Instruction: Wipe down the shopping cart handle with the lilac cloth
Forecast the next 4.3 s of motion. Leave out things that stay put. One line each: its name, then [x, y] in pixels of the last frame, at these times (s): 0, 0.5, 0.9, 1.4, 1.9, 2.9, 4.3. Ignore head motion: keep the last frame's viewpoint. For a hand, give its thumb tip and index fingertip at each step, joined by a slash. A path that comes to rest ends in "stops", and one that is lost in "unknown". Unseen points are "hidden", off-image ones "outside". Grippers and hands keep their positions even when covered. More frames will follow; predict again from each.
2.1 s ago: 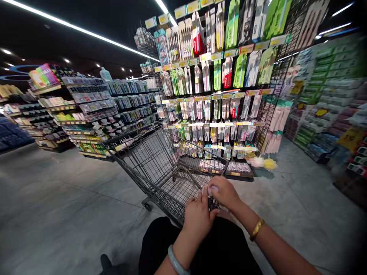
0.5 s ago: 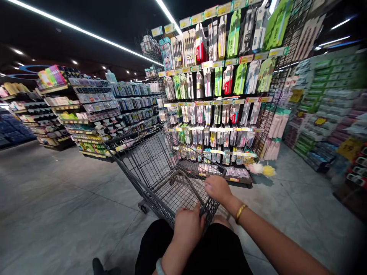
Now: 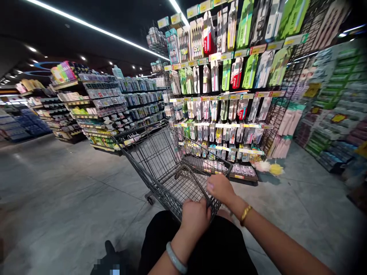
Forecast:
black wire shopping cart: [173, 168] [173, 166] [176, 168] [181, 167] [183, 166] [182, 163] [178, 165]
lilac cloth: [210, 187] [208, 189] [223, 197] [221, 200] [216, 208] [215, 210] [227, 191]
left hand: [208, 208]/[204, 206] [207, 209]/[204, 208] [205, 210]/[201, 211] [206, 207]/[202, 208] [207, 205]/[202, 207] [211, 206]/[203, 206] [230, 183]/[220, 173]
right hand: [210, 184]/[211, 186] [213, 190]/[211, 190] [229, 185]/[227, 187] [222, 199]/[223, 193] [216, 210]/[216, 200] [214, 212]/[215, 205] [225, 190]/[227, 185]

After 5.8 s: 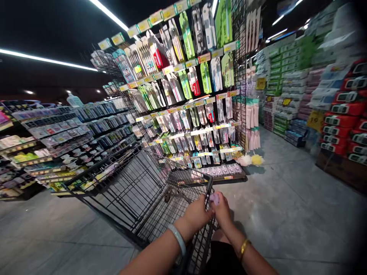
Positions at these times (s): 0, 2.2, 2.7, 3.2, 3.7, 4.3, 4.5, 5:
black wire shopping cart: [155, 200] hidden [146, 205] [148, 199] [151, 198] [153, 196] [157, 198] [156, 205]
lilac cloth: [214, 199] [199, 235] [204, 209] [200, 206] [200, 204] [182, 200] [201, 188] [200, 184]
right hand: [214, 203]/[214, 195] [201, 234]/[197, 225] [204, 209]/[201, 202] [201, 205]/[197, 203] [201, 206]/[197, 203] [184, 203]/[181, 200] [198, 192]/[198, 190] [199, 183]/[201, 183]

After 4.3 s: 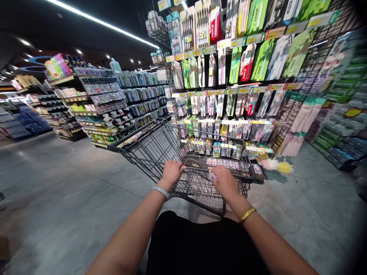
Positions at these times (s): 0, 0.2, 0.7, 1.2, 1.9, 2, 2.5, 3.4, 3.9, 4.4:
black wire shopping cart: [186, 164] [190, 167] [190, 172] [192, 180] [190, 175] [189, 175] [191, 179] [198, 188] stops
lilac cloth: [213, 176] [235, 171] [232, 168] [237, 170] [189, 177] [196, 176] [202, 189] [206, 193] [209, 192] [207, 197]
left hand: [186, 167]/[180, 170] [193, 168]/[188, 172] [204, 178]/[203, 176] [181, 188]/[174, 192] [186, 186]/[178, 189] [186, 187]/[179, 190] [196, 193]/[190, 195] [204, 204]/[193, 212] [204, 210]/[194, 212] [201, 212]/[195, 212]
right hand: [216, 178]/[213, 175] [231, 174]/[230, 172] [232, 167]/[232, 167] [235, 172]/[234, 171] [193, 179]/[193, 181] [198, 178]/[198, 181] [199, 184]/[197, 185] [208, 191]/[208, 191] [213, 191]/[212, 190] [211, 194]/[210, 192]

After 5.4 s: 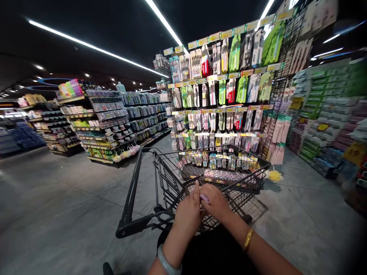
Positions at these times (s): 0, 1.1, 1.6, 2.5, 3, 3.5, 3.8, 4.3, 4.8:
black wire shopping cart: [196, 185] [201, 192] [201, 196] [183, 200] [174, 205] [174, 198] [174, 194] [176, 186] [181, 183]
lilac cloth: [204, 199] [180, 211] [176, 216] [170, 239] [174, 260] [183, 231] [200, 220] [206, 227] [226, 185]
left hand: [202, 210]/[198, 183] [169, 215]/[162, 213] [179, 260]/[177, 236] [156, 247]/outside [155, 266]/outside unknown
right hand: [203, 195]/[201, 194] [181, 210]/[178, 205] [178, 214]/[172, 208] [173, 239]/[164, 234] [179, 254]/[168, 254] [188, 232]/[180, 232] [205, 215]/[198, 217] [206, 231]/[201, 233] [227, 188]/[223, 184]

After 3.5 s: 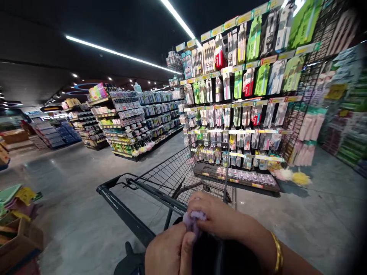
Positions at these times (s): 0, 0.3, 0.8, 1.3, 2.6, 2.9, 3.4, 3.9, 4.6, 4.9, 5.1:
black wire shopping cart: [186, 190] [185, 187] [187, 179] [193, 177] [220, 174] [221, 174] [216, 177] [210, 180] [206, 181] [202, 181] [199, 184]
lilac cloth: [194, 222] [211, 214] [216, 220] [240, 183] [252, 181] [246, 203] [276, 216] [280, 229] [270, 218] [266, 194] [271, 185]
right hand: [198, 223]/[191, 222] [215, 210]/[208, 211] [217, 224]/[211, 225] [241, 185]/[236, 181] [248, 185]/[243, 182] [252, 202]/[246, 197] [283, 222]/[276, 215] [285, 235]/[279, 230] [272, 215]/[270, 219] [273, 193]/[266, 192] [276, 183]/[270, 182]

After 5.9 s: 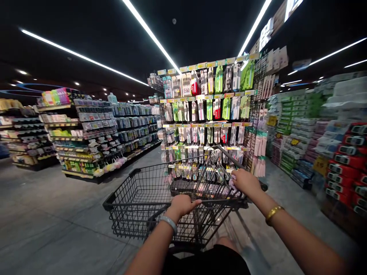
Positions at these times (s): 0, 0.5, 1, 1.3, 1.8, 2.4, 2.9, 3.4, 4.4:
black wire shopping cart: [175, 202] [174, 199] [172, 195] [174, 196] [176, 193] [177, 188] stops
lilac cloth: [233, 182] [223, 181] [223, 166] [223, 176] [220, 166] [209, 160] [211, 172] [207, 164] [202, 157]
left hand: [202, 200]/[188, 211] [204, 200]/[191, 215] [207, 191]/[202, 196] [225, 181]/[215, 169] [226, 189]/[224, 187] [211, 180]/[206, 187] [206, 182]/[202, 187] [207, 182]/[205, 187] [209, 179]/[207, 181]
right hand: [236, 179]/[234, 178] [223, 176]/[221, 177] [227, 170]/[221, 168] [227, 172]/[219, 169] [222, 168]/[220, 167] [210, 161]/[208, 162] [215, 175]/[213, 177] [206, 168]/[207, 163] [198, 157]/[199, 155]

